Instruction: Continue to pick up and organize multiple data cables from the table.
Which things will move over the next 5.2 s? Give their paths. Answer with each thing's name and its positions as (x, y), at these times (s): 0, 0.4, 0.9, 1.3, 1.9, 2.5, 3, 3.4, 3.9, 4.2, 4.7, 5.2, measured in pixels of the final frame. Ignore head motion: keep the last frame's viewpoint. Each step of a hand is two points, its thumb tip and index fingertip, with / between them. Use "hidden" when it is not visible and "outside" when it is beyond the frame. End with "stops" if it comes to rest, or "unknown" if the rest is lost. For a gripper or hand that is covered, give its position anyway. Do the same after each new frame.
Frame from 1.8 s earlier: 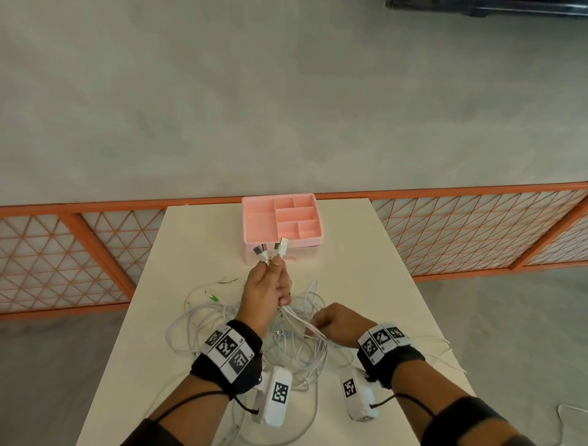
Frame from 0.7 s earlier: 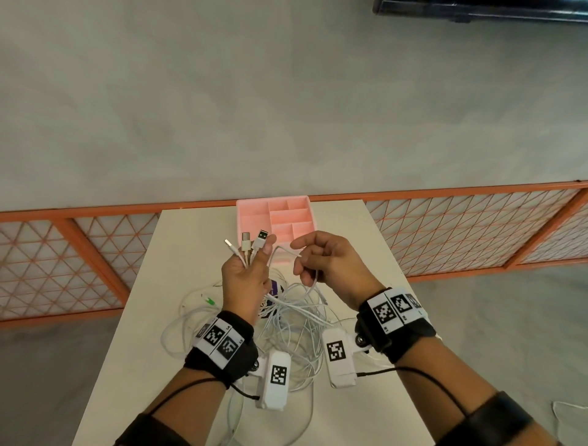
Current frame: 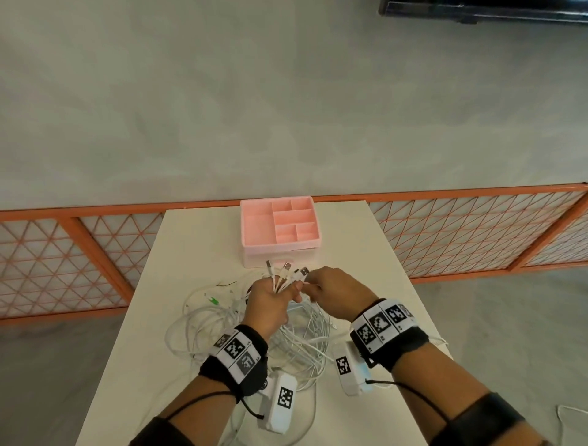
bundle of white data cables: (283, 303) (258, 316) (274, 302) (263, 315) (278, 310) (262, 308) (280, 330) (273, 367) (287, 356) (273, 376) (256, 362) (240, 384)
left hand: (297, 281)/(298, 291) (268, 286)/(271, 292) (291, 267)/(286, 280) (278, 279)/(278, 287) (275, 262)/(278, 279) (231, 250)/(234, 264) (239, 278)/(241, 291) (276, 317)/(275, 332) (293, 336)/(295, 351) (274, 356)/(280, 362) (251, 345)/(258, 353) (235, 359)/(240, 364)
right hand: (303, 286)/(305, 290) (367, 224)/(353, 226) (302, 263)/(303, 279) (389, 210)/(375, 214) (370, 280)/(380, 286) (340, 331)/(360, 351) (445, 305)/(452, 324) (437, 368)/(450, 363) (288, 312)/(287, 299) (260, 332)/(252, 324) (261, 378)/(266, 398) (282, 362)/(286, 373)

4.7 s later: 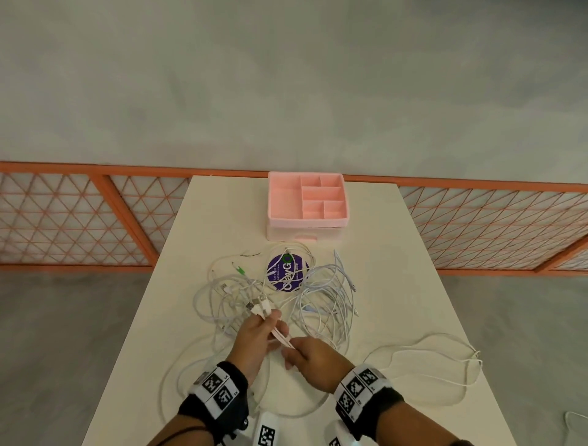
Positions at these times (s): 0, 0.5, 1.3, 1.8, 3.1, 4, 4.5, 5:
bundle of white data cables: (278, 333) (261, 352) (282, 327) (292, 315) (301, 286) (307, 277) (299, 285) (293, 293)
left hand: (275, 316)/(281, 324) (257, 328)/(263, 333) (278, 300)/(288, 307) (288, 286)/(299, 299) (310, 247)/(303, 264) (318, 259)/(317, 256) (317, 269)/(311, 262) (305, 280)/(300, 272)
right hand: (283, 349)/(287, 367) (303, 335)/(306, 347) (302, 282)/(305, 284) (302, 297)/(298, 295) (327, 259)/(324, 259) (329, 257)/(336, 236) (337, 253)/(333, 265) (344, 234)/(335, 240)

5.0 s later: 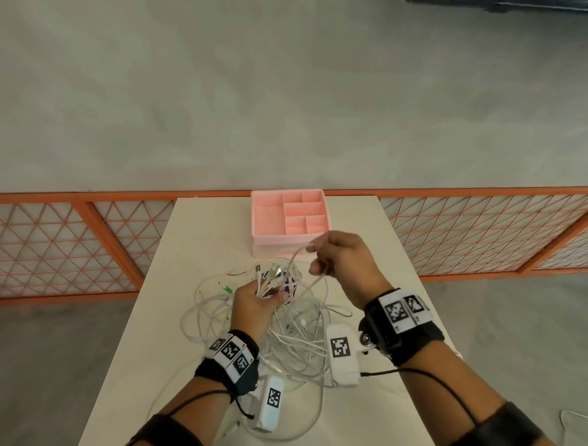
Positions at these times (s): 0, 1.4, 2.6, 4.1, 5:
bundle of white data cables: (276, 308) (272, 308) (281, 303) (279, 305) (265, 297)
left hand: (288, 295)/(282, 287) (285, 290)/(280, 285) (299, 276)/(291, 275) (266, 264)/(270, 274) (201, 239)/(210, 241)
right hand: (321, 248)/(312, 254) (375, 254)/(362, 242) (339, 246)/(338, 216) (475, 323)/(497, 333) (369, 351)/(379, 363)

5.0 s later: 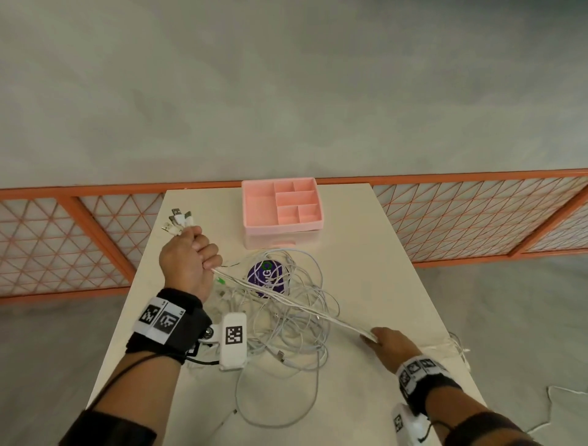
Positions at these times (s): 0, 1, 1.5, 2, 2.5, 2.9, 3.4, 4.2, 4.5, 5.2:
bundle of white data cables: (257, 287) (289, 319) (282, 315) (281, 306) (272, 307) (258, 329) (238, 338) (256, 308) (271, 304) (265, 309)
left hand: (189, 231)/(198, 232) (291, 292)/(299, 304) (290, 297)/(289, 308) (282, 280)/(294, 278) (267, 283)/(278, 298) (258, 309)/(263, 326) (231, 311)/(236, 325) (254, 277)/(261, 288) (270, 276)/(277, 289) (258, 275)/(268, 289)
right hand: (362, 337)/(372, 349) (291, 269)/(287, 258) (287, 280)/(274, 275) (277, 278)/(286, 253) (274, 320)/(282, 336) (259, 342)/(262, 355) (270, 328)/(275, 342) (265, 281)/(266, 287) (291, 237)/(291, 248) (270, 291)/(269, 290)

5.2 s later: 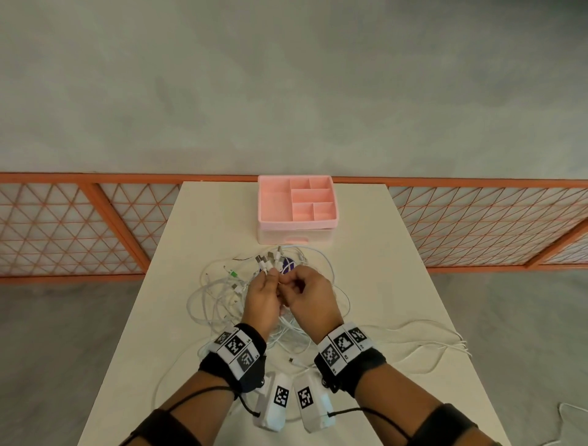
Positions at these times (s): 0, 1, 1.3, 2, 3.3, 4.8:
bundle of white data cables: (278, 303) (271, 290) (279, 288) (276, 298) (270, 305) (262, 316)
left hand: (273, 270)/(282, 284) (270, 251)/(279, 260) (285, 259)/(286, 267) (286, 272)/(288, 273) (281, 276)/(281, 279) (261, 281)/(268, 289)
right hand: (285, 286)/(283, 285) (294, 277)/(295, 276) (298, 266)/(297, 258) (296, 266)/(299, 282) (316, 216)/(308, 220) (401, 116)/(393, 133)

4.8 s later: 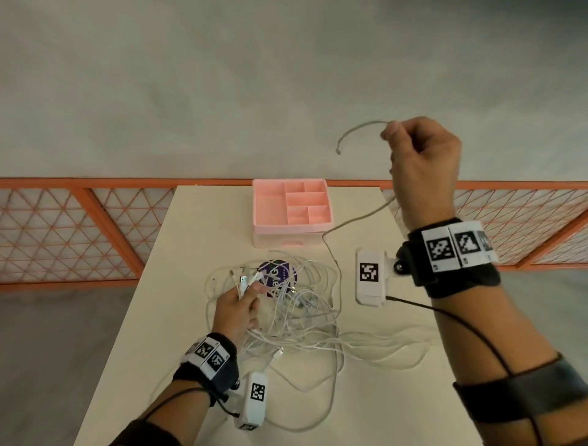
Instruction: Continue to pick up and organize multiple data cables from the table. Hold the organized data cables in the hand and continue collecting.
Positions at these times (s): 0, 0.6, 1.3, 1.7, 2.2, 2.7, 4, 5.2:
bundle of white data cables: (257, 320) (263, 297) (264, 286) (275, 307) (270, 327) (283, 322) (278, 300) (246, 350)
left hand: (256, 285)/(263, 293) (248, 245)/(257, 263) (202, 221)/(213, 235) (234, 243)/(238, 257) (280, 274)/(278, 293) (292, 290)/(289, 302) (276, 257)/(271, 284) (242, 321)/(249, 324)
right hand: (392, 122)/(384, 138) (426, 256)/(429, 258) (357, 333)/(372, 348) (447, 304)/(451, 318) (400, 320)/(392, 306) (277, 272)/(278, 258) (269, 312)/(278, 320) (276, 376)/(280, 380)

